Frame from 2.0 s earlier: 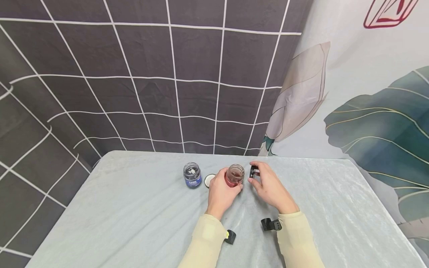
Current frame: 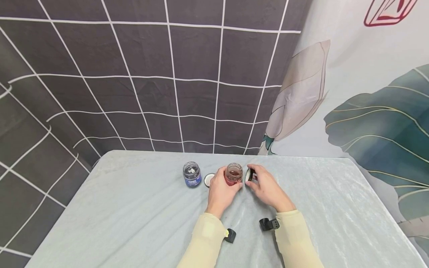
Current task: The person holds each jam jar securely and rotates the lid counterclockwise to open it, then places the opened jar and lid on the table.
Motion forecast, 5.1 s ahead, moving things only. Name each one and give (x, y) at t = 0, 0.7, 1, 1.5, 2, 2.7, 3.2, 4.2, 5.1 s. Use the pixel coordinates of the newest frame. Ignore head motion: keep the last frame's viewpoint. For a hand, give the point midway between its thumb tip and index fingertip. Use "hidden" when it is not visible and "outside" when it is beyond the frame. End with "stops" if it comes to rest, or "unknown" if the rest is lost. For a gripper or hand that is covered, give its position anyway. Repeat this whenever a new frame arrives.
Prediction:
right hand: (251, 174) (250, 176) (249, 177) (249, 178) (252, 178) (253, 180) stops

